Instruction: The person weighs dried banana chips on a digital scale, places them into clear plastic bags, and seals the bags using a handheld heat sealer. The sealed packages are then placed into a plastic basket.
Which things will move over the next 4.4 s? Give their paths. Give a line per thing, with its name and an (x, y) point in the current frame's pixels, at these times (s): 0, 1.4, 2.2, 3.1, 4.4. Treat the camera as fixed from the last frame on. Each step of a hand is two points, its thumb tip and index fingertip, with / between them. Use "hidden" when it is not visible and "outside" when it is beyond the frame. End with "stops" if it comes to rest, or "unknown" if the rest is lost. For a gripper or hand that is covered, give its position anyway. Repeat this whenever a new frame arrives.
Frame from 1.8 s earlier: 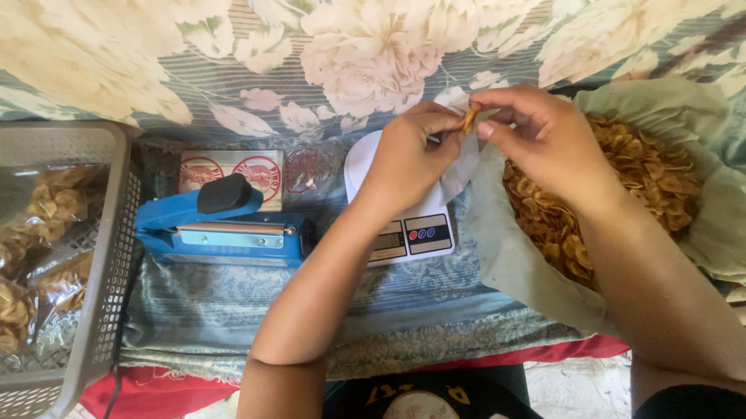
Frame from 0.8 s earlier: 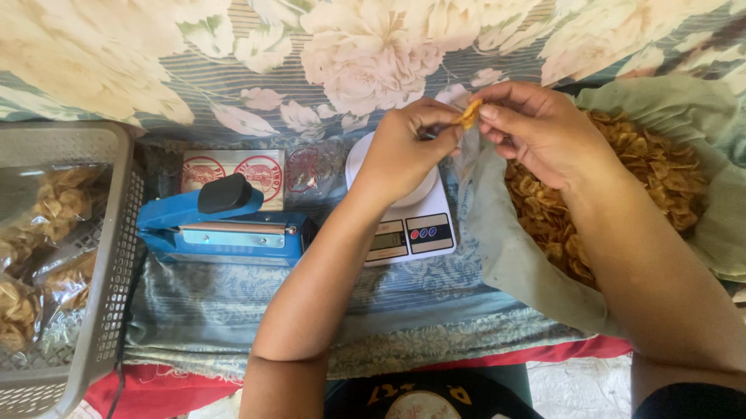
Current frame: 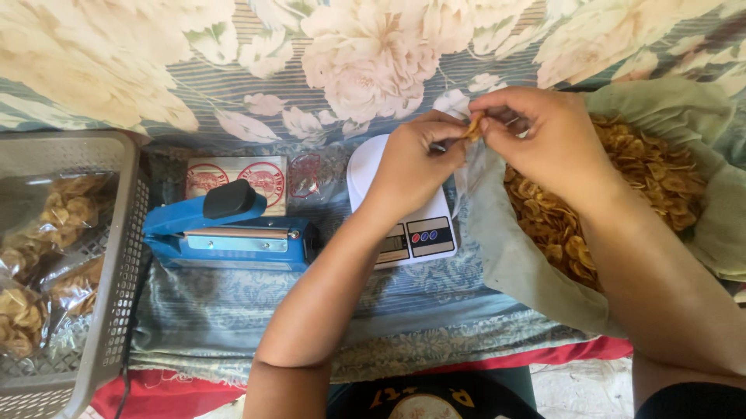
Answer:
clear plastic bag: (464, 151) (439, 135) (415, 124) (439, 145) (437, 144)
left hand: (466, 146)/(473, 130) (440, 149)/(449, 99) (404, 128)/(412, 94) (422, 151)/(435, 117) (420, 145)/(429, 112)
right hand: (484, 125)/(475, 106) (436, 117)/(447, 99) (560, 162)/(548, 146) (552, 172)/(555, 162) (554, 128)/(556, 116)

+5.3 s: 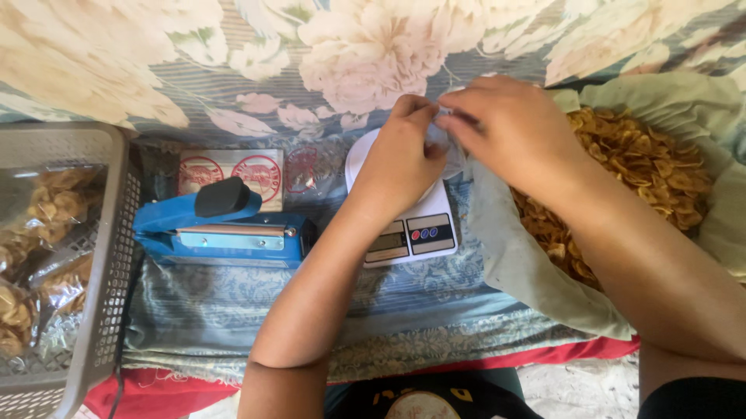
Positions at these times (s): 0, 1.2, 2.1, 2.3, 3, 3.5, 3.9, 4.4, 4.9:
right hand: (447, 120)/(448, 102) (559, 111)/(563, 96) (543, 158)/(551, 151) (522, 121)/(524, 109) (553, 135)/(566, 108) (579, 147)/(569, 131) (539, 174)/(541, 154) (509, 125)/(507, 111) (529, 119)/(536, 110)

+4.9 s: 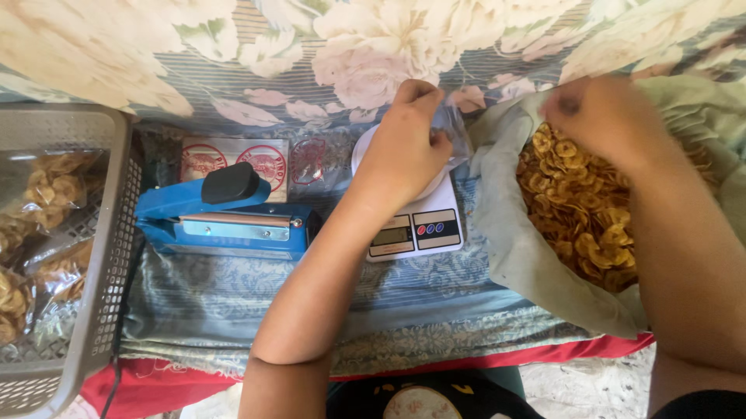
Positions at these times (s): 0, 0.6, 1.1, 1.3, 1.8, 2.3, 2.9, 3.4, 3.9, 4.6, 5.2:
right hand: (540, 116)/(546, 108) (504, 108)/(506, 87) (559, 121)/(567, 115) (568, 159)/(565, 150) (521, 108)/(518, 92) (550, 100)/(556, 92) (545, 100)/(540, 80) (539, 98)/(544, 86) (562, 125)/(558, 112) (559, 145)/(549, 126) (541, 143)/(543, 134)

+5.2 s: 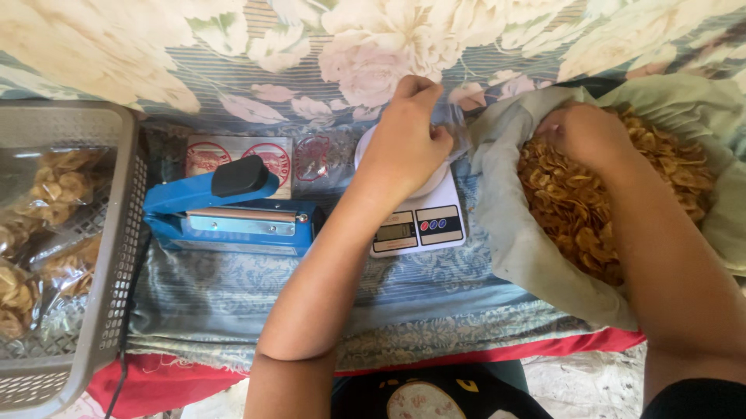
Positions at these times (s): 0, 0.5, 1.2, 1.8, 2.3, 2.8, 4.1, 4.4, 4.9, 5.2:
left hand: (437, 130)/(439, 86) (445, 138)/(446, 94) (441, 139)/(441, 95) (436, 135)/(439, 90) (436, 133)/(438, 88) (448, 138)/(451, 92) (446, 139)/(447, 95) (457, 144)/(459, 101) (448, 143)/(450, 101) (450, 139)/(453, 91)
right hand: (541, 140)/(542, 131) (468, 104)/(460, 88) (555, 119)/(558, 113) (536, 108)/(540, 98) (583, 155)/(577, 141) (584, 150)/(590, 147) (573, 182)/(575, 176) (546, 138)/(552, 129) (541, 98)/(547, 96) (554, 155)/(560, 150)

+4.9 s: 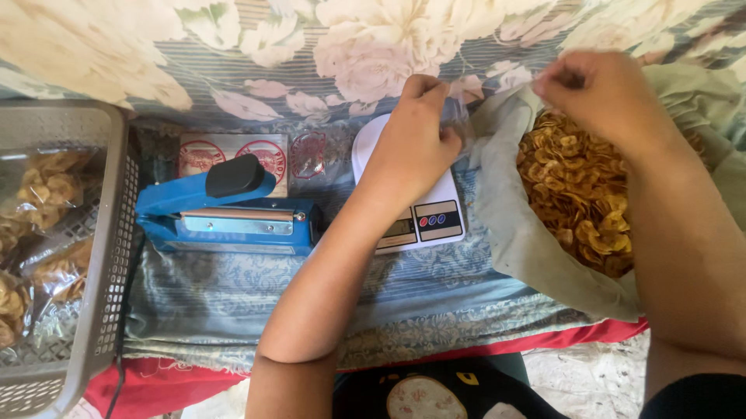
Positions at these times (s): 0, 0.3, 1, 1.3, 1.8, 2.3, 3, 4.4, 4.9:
clear plastic bag: (459, 123) (457, 124) (463, 121) (463, 117) (464, 121) (458, 114) (488, 46) (458, 101) (458, 101)
left hand: (445, 135)/(447, 93) (447, 131)/(449, 83) (452, 135)/(453, 88) (452, 135)/(459, 84) (450, 135)/(451, 91) (447, 135)/(458, 84) (480, 60)/(476, 22) (444, 115)/(446, 61) (446, 114)/(449, 62)
right hand: (539, 89)/(544, 87) (551, 147)/(556, 141) (507, 91)/(510, 80) (540, 168)/(541, 155) (483, 103)/(480, 83) (566, 165)/(554, 145) (549, 146)/(549, 135) (581, 111)/(582, 105) (588, 114)/(582, 103)

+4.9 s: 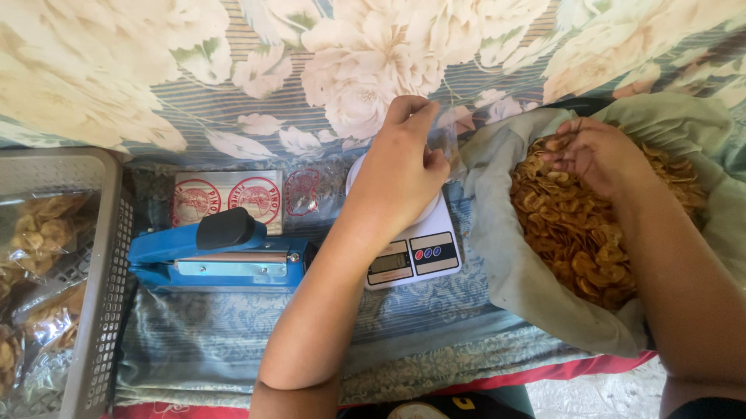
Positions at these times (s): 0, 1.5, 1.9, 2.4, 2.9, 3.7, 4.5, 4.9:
right hand: (572, 144)/(565, 134) (544, 154)/(546, 147) (454, 129)/(449, 101) (540, 177)/(541, 164) (480, 133)/(484, 132) (574, 165)/(568, 156) (462, 117)/(457, 100) (561, 192)/(554, 174)

